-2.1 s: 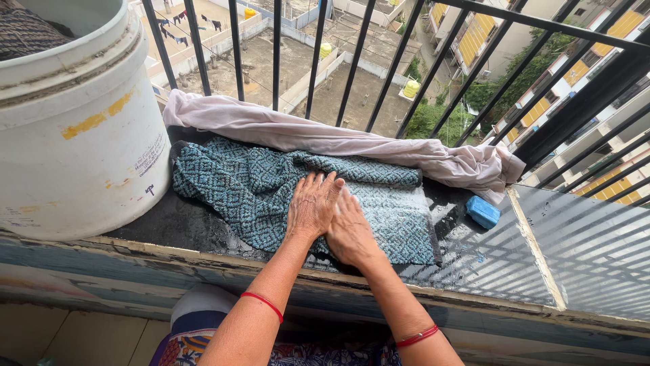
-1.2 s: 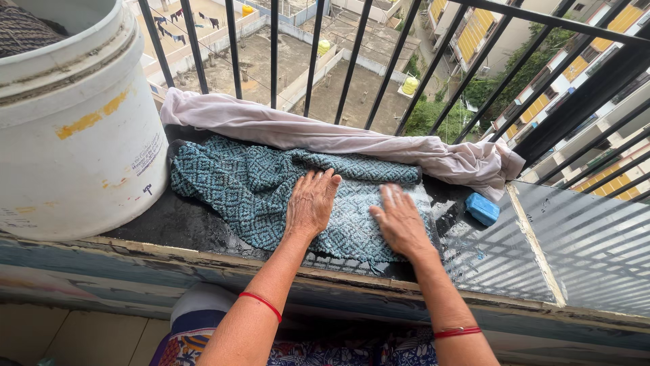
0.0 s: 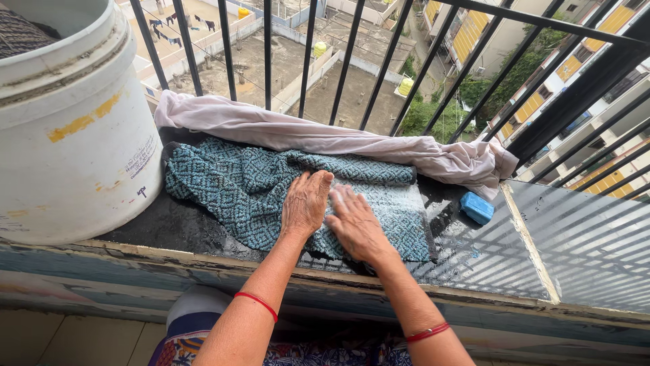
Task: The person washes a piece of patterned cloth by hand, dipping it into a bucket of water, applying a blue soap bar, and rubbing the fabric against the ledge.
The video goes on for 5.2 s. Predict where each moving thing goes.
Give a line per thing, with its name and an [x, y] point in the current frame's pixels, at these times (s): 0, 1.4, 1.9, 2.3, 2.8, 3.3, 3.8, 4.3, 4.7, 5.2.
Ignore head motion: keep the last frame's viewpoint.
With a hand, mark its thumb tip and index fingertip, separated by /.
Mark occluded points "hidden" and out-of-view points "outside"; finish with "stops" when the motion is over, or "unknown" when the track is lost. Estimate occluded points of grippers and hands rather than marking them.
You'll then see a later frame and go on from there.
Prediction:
teal diamond-patterned cloth: [299, 201] [298, 201] [299, 200] [298, 198] [300, 195] [301, 193] stops
left hand: [330, 178]/[323, 171] [335, 181]/[323, 173] [321, 227]/[326, 203] [324, 212]/[323, 206] [326, 203]/[322, 196] [326, 199]/[321, 192] [323, 193]/[314, 174] [325, 196]/[321, 171] [321, 193]/[319, 164] [319, 194]/[319, 166]
right hand: [331, 215]/[336, 190] [383, 210]/[394, 188] [411, 226]/[410, 209] [410, 223]/[411, 212] [417, 229]/[415, 213] [421, 216]/[420, 209] [362, 180]/[371, 170] [368, 181]/[394, 171] [356, 188]/[374, 168] [326, 196]/[334, 173]

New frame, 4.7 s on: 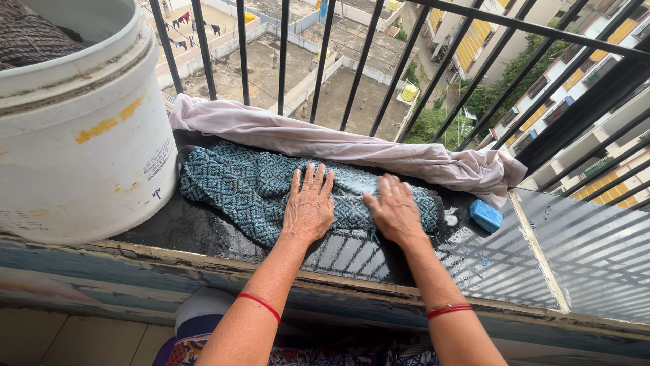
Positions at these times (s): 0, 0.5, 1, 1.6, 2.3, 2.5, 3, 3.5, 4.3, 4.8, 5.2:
teal diamond-patterned cloth: [310, 194] [310, 195] [309, 195] [308, 194] [308, 196] [308, 196] [308, 196] [308, 197] [335, 203] [330, 205] [325, 202]
left hand: [332, 199]/[331, 170] [330, 200]/[330, 172] [331, 200]/[330, 171] [329, 200]/[329, 172] [329, 200]/[330, 173] [331, 200]/[330, 173] [331, 200]/[330, 173] [330, 203]/[328, 176] [285, 179]/[273, 161] [340, 190]/[333, 169] [345, 179]/[324, 161]
right hand: [366, 195]/[384, 176] [336, 202]/[345, 180] [346, 202]/[362, 182] [343, 215]/[355, 192] [352, 209]/[353, 188] [397, 202]/[417, 188] [395, 201]/[410, 184] [354, 202]/[369, 179] [372, 204]/[383, 183] stops

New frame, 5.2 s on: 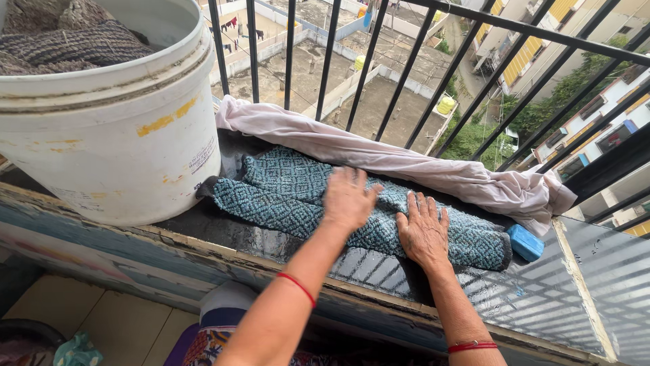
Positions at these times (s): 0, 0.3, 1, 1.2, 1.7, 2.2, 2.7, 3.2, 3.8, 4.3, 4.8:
teal diamond-patterned cloth: [355, 209] [356, 211] [356, 211] [358, 212] [363, 213] [361, 213] [360, 215] [357, 211] [370, 188] [370, 206] [367, 207]
left hand: [378, 188]/[358, 169] [342, 186]/[338, 168] [323, 186]/[313, 166] [314, 168]/[287, 157] [329, 194]/[316, 172] [340, 195]/[335, 175] [358, 189]/[339, 173] [340, 205]/[331, 154] [315, 119]/[322, 118] [298, 211]/[308, 210] [350, 193]/[341, 168]
right hand: [400, 216]/[413, 194] [403, 216]/[414, 195] [403, 216]/[414, 194] [404, 216]/[417, 193] [415, 219]/[425, 197] [362, 210]/[368, 185] [355, 208]/[363, 185] [450, 224]/[459, 202] [469, 191]/[472, 178] [480, 214]/[464, 217] [403, 214]/[419, 193]

